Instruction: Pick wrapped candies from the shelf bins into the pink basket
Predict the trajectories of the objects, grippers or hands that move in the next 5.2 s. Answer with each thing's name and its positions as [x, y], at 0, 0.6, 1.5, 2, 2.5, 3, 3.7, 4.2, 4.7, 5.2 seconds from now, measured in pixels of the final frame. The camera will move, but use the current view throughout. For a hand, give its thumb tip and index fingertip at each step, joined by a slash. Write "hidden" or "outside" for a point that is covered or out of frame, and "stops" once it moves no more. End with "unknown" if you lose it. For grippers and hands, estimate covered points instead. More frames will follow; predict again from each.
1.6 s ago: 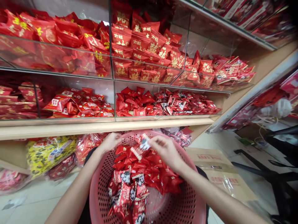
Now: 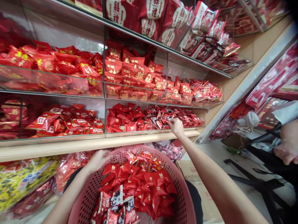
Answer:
red and white wrapped candy: [169, 120] [166, 117] [114, 201] [101, 214] [102, 223] [102, 220] stops
red and white wrapped candy: hidden hidden hidden hidden hidden hidden [163, 119] [169, 121] [126, 175] [96, 195]
right hand: [169, 122]/[168, 123] [174, 113]/[172, 114] [118, 188]/[122, 192] [108, 197]/[111, 202] [107, 206]/[114, 209] [155, 131]/[156, 137] [164, 121]/[164, 122] [176, 119]/[174, 121] [135, 167]/[136, 171] [106, 181]/[105, 187]

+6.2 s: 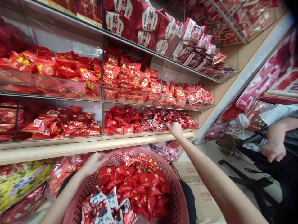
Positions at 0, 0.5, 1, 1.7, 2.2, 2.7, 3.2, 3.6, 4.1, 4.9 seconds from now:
red and white wrapped candy: hidden [169, 124] [150, 136] [114, 157] [115, 158] [111, 167] [98, 188] stops
left hand: [110, 158]/[108, 161] [110, 158]/[108, 161] [110, 159]/[109, 161] [111, 166]/[114, 165] [111, 167]/[111, 169] [107, 152]/[108, 163] [108, 153]/[110, 162] [108, 154]/[109, 161] [109, 156]/[110, 162] [110, 157]/[112, 161]
right hand: [168, 124]/[169, 127] [169, 121]/[168, 125] [157, 133]/[158, 137] [123, 153]/[124, 158] [121, 156]/[123, 160] [116, 166]/[121, 167] [105, 188]/[106, 192] [111, 177]/[112, 181] [156, 124]/[156, 122] [160, 123]/[159, 123]

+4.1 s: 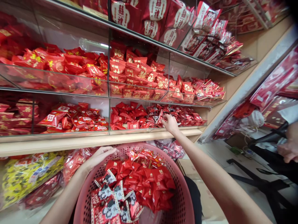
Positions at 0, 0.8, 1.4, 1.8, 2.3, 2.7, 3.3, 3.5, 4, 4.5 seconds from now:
red and white wrapped candy: [162, 118] [160, 120] [132, 194] [128, 194] [130, 193] stops
red and white wrapped candy: hidden hidden hidden hidden hidden [160, 121] [168, 121] [153, 145] outside outside
right hand: [162, 120]/[162, 118] [166, 118]/[165, 118] [137, 182]/[139, 185] [129, 185]/[133, 187] [144, 156]/[145, 161] [159, 124]/[162, 124] [172, 119]/[172, 121] [161, 141]/[161, 142] [132, 210]/[136, 215] outside

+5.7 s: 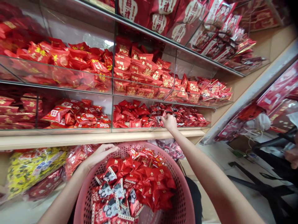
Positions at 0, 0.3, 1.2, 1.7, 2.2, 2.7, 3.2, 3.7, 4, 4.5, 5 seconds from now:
red and white wrapped candy: [163, 116] [165, 117] [129, 156] [126, 166] [135, 178] [141, 198] [136, 204] stops
right hand: [162, 117]/[164, 120] [165, 117]/[164, 118] [132, 159]/[134, 164] [127, 172]/[128, 176] [143, 184]/[144, 187] [150, 202]/[152, 207] [147, 210]/[150, 210] [141, 205]/[144, 205] [143, 195]/[149, 187] [181, 123]/[183, 128] [192, 121]/[190, 124]

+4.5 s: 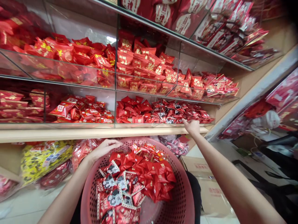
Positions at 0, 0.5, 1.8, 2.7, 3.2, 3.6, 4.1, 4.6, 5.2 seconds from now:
red and white wrapped candy: hidden [190, 119] [127, 184] stops
red and white wrapped candy: hidden hidden hidden hidden [164, 115] [170, 114] [120, 173] [117, 177] [118, 179]
right hand: [183, 119]/[185, 124] [194, 117]/[192, 120] [130, 174]/[133, 177] [159, 116]/[164, 110] [158, 115]/[163, 110] [165, 113]/[173, 108] [118, 190]/[116, 165] [113, 197]/[116, 173] [118, 196]/[117, 162]

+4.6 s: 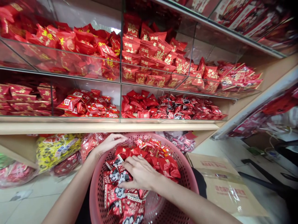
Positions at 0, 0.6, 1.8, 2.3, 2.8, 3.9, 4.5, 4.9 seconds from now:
left hand: [126, 140]/[128, 140] [126, 140]/[129, 139] [126, 140]/[129, 140] [126, 140]/[128, 140] [126, 140]/[128, 140] [124, 146]/[124, 147] [124, 147]/[121, 149] [124, 148]/[122, 149]
right hand: [119, 190]/[122, 166] [125, 190]/[123, 156] [175, 115]/[179, 115] unknown

